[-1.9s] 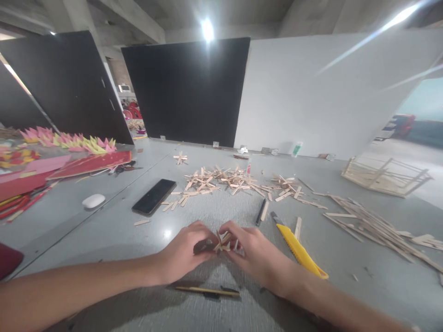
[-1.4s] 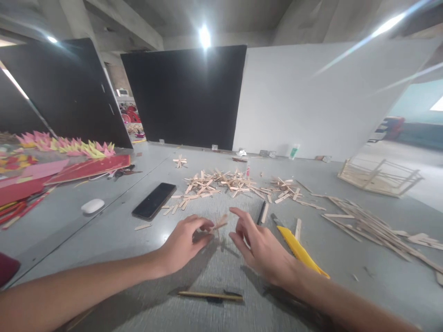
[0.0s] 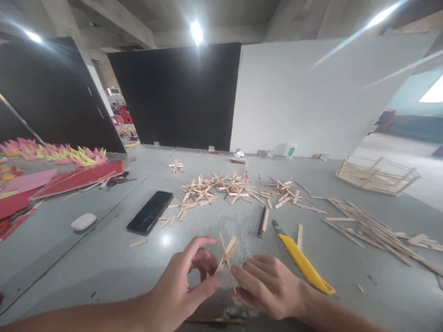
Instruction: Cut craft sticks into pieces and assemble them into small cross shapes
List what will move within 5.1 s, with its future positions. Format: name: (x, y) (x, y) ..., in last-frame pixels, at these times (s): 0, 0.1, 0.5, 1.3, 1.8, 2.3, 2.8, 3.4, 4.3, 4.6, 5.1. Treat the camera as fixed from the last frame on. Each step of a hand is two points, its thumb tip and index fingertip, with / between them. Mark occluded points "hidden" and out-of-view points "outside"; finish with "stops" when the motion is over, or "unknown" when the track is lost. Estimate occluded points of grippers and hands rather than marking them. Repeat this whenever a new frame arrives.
small wooden craft stick cross: (226, 255) (225, 254) (221, 255) (221, 255) (220, 257) (216, 252) (216, 250) (220, 255) (222, 262) (222, 266) (222, 267)
left hand: (221, 275)/(218, 246) (222, 278)/(219, 247) (223, 284)/(215, 238) (220, 275)/(212, 246) (221, 280)/(225, 260) (219, 269)/(207, 230) (221, 272)/(215, 261) (219, 269)/(216, 280) (210, 266)/(219, 265) (211, 268)/(222, 270) (212, 274)/(221, 278)
right hand: (238, 289)/(230, 271) (237, 288)/(229, 272) (238, 280)/(226, 267) (242, 273)/(228, 269) (240, 268)/(227, 258) (238, 281)/(222, 270) (239, 275)/(225, 265) (240, 262)/(226, 245) (242, 268)/(227, 264) (237, 271)/(224, 267) (237, 271)/(225, 268)

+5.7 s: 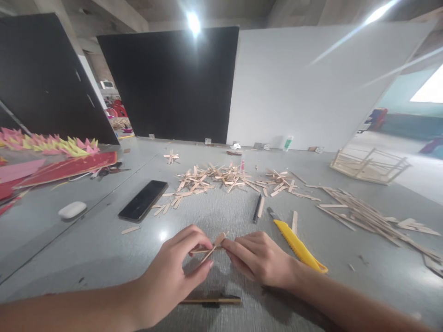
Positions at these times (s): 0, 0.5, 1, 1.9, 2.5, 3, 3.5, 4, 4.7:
small wooden craft stick cross: (214, 248) (215, 255) (214, 259) (214, 261) (214, 260) (212, 266) (217, 250) (219, 249) (202, 233)
left hand: (205, 258)/(209, 256) (207, 254)/(211, 263) (205, 257)/(207, 268) (211, 259)/(207, 269) (208, 260)/(209, 260) (208, 262)/(209, 248) (213, 243)/(203, 266) (209, 240)/(202, 265) (197, 223)/(204, 252)
right hand: (231, 251)/(221, 248) (233, 252)/(224, 251) (237, 261)/(222, 254) (234, 260)/(223, 253) (232, 268)/(222, 258) (228, 275)/(221, 263) (233, 260)/(224, 251) (232, 255)/(222, 255) (221, 243)/(221, 246)

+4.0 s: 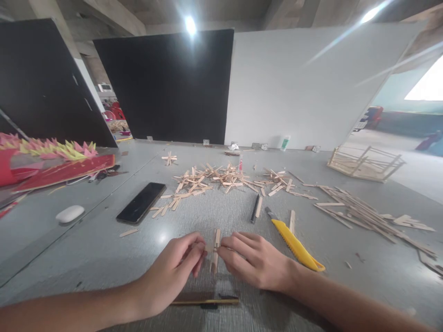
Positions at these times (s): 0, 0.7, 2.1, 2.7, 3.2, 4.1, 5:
small wooden craft stick cross: (216, 250) (199, 234) (216, 259) (206, 235) (204, 229) (213, 243) (212, 248)
short wooden craft stick piece: hidden (217, 263) (218, 216) (227, 199) (221, 209) (217, 261) (213, 250)
left hand: (206, 241)/(200, 266) (194, 224)/(201, 253) (207, 253)/(206, 270) (197, 234)/(196, 255) (197, 231)/(198, 250) (205, 247)/(208, 265) (204, 243)/(205, 265)
right hand: (229, 255)/(219, 256) (219, 244)/(219, 246) (226, 233)/(219, 226) (236, 209)/(234, 221) (228, 212)/(235, 232) (208, 240)/(214, 260) (217, 258)/(208, 241)

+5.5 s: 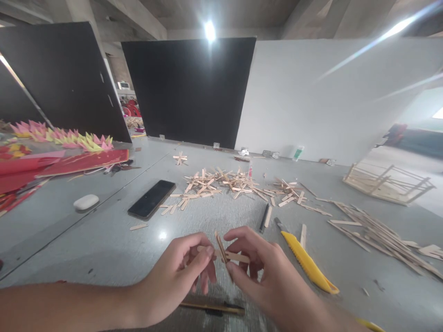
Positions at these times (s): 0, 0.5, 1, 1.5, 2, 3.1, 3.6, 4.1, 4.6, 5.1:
small wooden craft stick cross: (223, 254) (225, 254) (222, 247) (221, 243) (227, 243) (226, 251) (225, 246) (234, 241) (219, 250) (221, 244)
short wooden craft stick piece: (224, 255) (229, 259) (243, 241) (231, 255) (243, 247) (252, 235) (255, 232) hidden hidden hidden
left hand: (216, 245)/(216, 269) (220, 258)/(212, 280) (215, 249)/(208, 274) (215, 243)/(214, 264) (219, 248)/(222, 268) (219, 243)/(211, 257) (216, 241)/(209, 254) (226, 275)/(218, 284) (222, 247)/(220, 260) (217, 258)/(217, 275)
right hand: (230, 261)/(224, 246) (229, 257)/(222, 250) (240, 238)/(241, 235) (221, 259)/(218, 261) (228, 244)/(233, 268) (234, 244)/(248, 260) (240, 229)/(247, 246) (229, 245)/(216, 256) (227, 258)/(234, 282) (229, 252)/(232, 273)

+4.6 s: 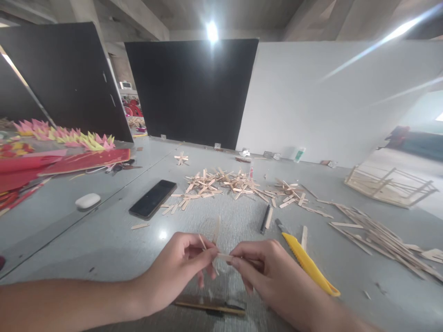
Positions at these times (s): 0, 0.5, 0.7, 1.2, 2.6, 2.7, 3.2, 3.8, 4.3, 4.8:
small wooden craft stick cross: (220, 251) (222, 245) (228, 251) (240, 231) (226, 281) (227, 283) (228, 276) (220, 253) (220, 264) (221, 269)
left hand: (223, 247)/(220, 260) (217, 258)/(217, 275) (217, 275)/(226, 288) (203, 233)/(207, 253) (224, 257)/(231, 266) (223, 257)/(233, 262) (231, 268)/(233, 296) (222, 250)/(219, 268) (221, 247)/(218, 267) (224, 257)/(220, 277)
right hand: (228, 258)/(234, 283) (230, 253)/(232, 274) (228, 258)/(224, 262) (240, 222)/(242, 239) (222, 271)/(225, 265) (222, 273)/(226, 263) (226, 264)/(229, 254) (231, 262)/(222, 269) (229, 271)/(213, 267) (229, 264)/(218, 271)

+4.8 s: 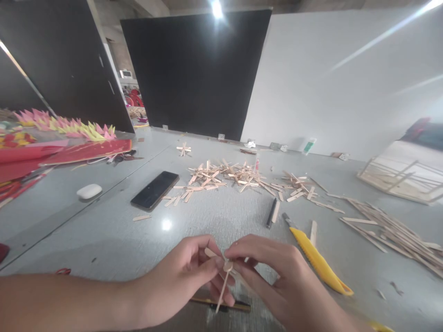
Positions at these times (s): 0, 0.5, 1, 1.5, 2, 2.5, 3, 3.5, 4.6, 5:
small wooden craft stick cross: (228, 267) (229, 269) (221, 263) (230, 266) (232, 264) (231, 266) (230, 253) (234, 253) (230, 253) (231, 257)
left hand: (231, 254)/(226, 274) (240, 267)/(238, 292) (232, 254)/(220, 261) (228, 251)/(216, 255) (223, 254)/(213, 262) (223, 255)/(212, 263) (220, 246)/(211, 258) (227, 263)/(216, 266) (227, 264)/(219, 256) (226, 270)/(220, 261)
right hand: (236, 261)/(224, 269) (241, 262)/(226, 267) (231, 274)/(211, 269) (235, 265)/(228, 275) (240, 269)/(242, 264) (230, 277)/(235, 284) (240, 264)/(244, 264) (244, 245)/(241, 245) (233, 259)/(232, 268) (223, 267)/(230, 277)

